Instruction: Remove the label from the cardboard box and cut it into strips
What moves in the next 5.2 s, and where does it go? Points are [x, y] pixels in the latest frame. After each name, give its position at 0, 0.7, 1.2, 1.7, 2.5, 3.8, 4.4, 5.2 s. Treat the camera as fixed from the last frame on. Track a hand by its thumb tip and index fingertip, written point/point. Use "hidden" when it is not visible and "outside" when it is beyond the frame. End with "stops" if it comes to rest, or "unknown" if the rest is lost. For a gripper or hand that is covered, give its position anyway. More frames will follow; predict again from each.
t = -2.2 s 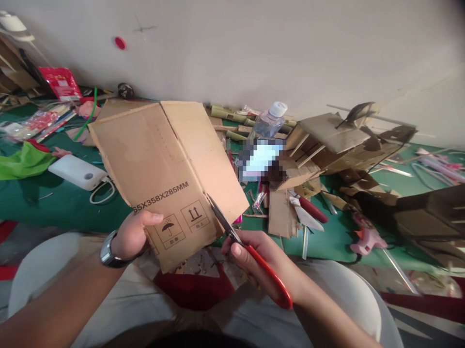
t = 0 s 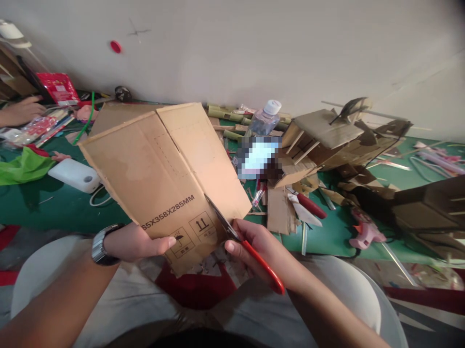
printed brown cardboard sheet: [169, 179] [158, 166] [167, 169] [150, 161] [164, 177] [153, 168] [167, 179] [159, 168]
red and yellow handled scissors: [242, 242] [240, 243] [238, 246] [235, 247] [236, 247] [220, 238] [223, 247] [219, 241]
left hand: [175, 240]/[185, 224] [167, 221]/[167, 215] [164, 232]/[171, 221] [150, 211]/[140, 191] [161, 203]/[154, 184] [137, 183]/[135, 170] [152, 188]/[147, 168] [142, 180]/[140, 173]
right hand: [220, 247]/[242, 247] [217, 244]/[238, 249] [215, 243]/[241, 248] [213, 252]/[235, 251] [214, 254]/[237, 251] [215, 239]/[217, 232] [210, 250]/[210, 231] [209, 245]/[218, 249]

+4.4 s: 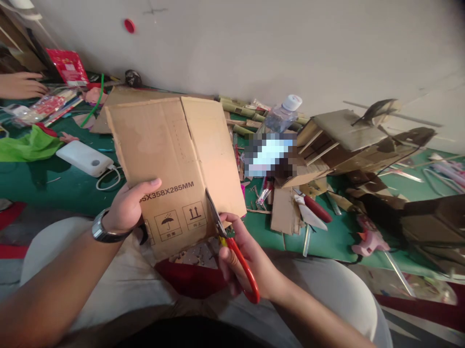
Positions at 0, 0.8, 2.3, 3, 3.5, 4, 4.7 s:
printed brown cardboard sheet: [177, 169] [170, 157] [171, 150] [174, 145] [181, 166] [179, 165] [177, 163]
left hand: [162, 177]/[157, 157] [153, 167]/[150, 161] [156, 181]/[153, 167] [160, 194]/[152, 169] [160, 178]/[156, 160] unknown
right hand: [217, 243]/[215, 225] [216, 239]/[223, 243] [215, 245]/[217, 274] [214, 240]/[215, 269] [213, 242]/[214, 274] stops

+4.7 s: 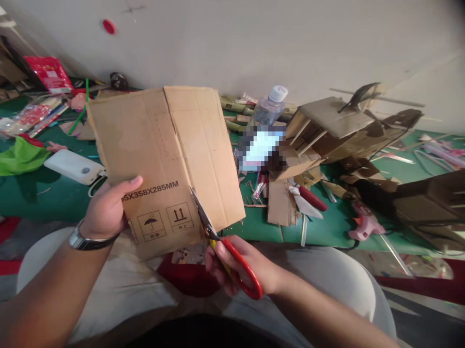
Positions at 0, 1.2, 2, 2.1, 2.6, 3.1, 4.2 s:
printed brown cardboard sheet: [167, 164] [170, 150] [174, 150] [172, 147] [166, 146] [166, 158] [163, 152]
red and yellow handled scissors: [222, 242] [232, 240] [232, 240] [229, 238] [229, 235] [228, 234] [233, 231]
left hand: [145, 174]/[143, 161] [163, 200]/[166, 184] [163, 209]/[169, 195] [167, 211]/[173, 192] [163, 205]/[167, 194] [167, 208]/[175, 194] [170, 215]/[181, 197]
right hand: [216, 239]/[211, 271] [225, 245]/[219, 259] [225, 241]/[220, 263] [219, 241]/[220, 254] [226, 236]/[213, 255] [223, 229]/[215, 255] [230, 234]/[221, 254]

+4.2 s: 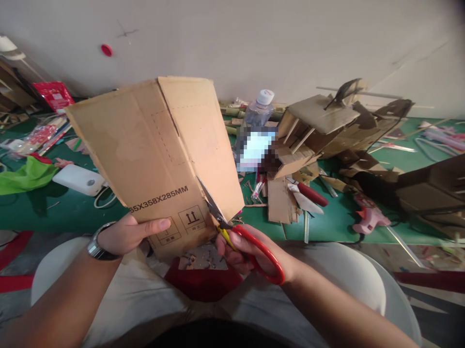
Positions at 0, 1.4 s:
left hand: [171, 218]/[181, 201] [147, 196]/[145, 179]
right hand: [227, 233]/[222, 254] [211, 247]/[233, 257]

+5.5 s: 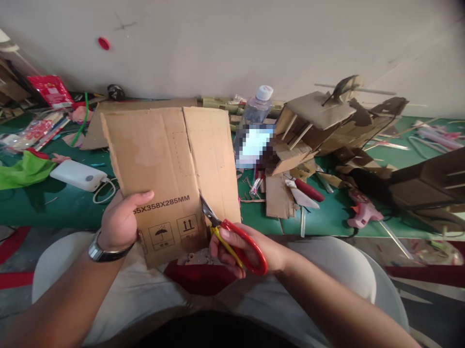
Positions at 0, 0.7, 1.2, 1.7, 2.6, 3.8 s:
printed brown cardboard sheet: [174, 177] [167, 175] [171, 170] [170, 171] [166, 171] [172, 172]
left hand: [152, 188]/[146, 168] [153, 188]/[152, 173] [160, 200]/[158, 183] [160, 202]/[155, 185] [168, 210]/[168, 203] [164, 224]/[176, 216]
right hand: [218, 227]/[216, 256] [220, 226]/[216, 254] [224, 232]/[221, 258] [216, 224]/[219, 255] [216, 227]/[225, 258] [212, 234]/[230, 263]

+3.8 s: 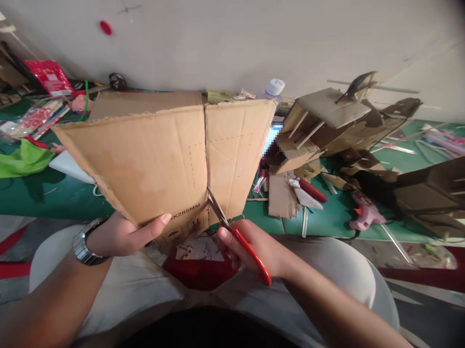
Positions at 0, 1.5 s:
right hand: [216, 232]/[232, 261] [226, 240]/[207, 251]

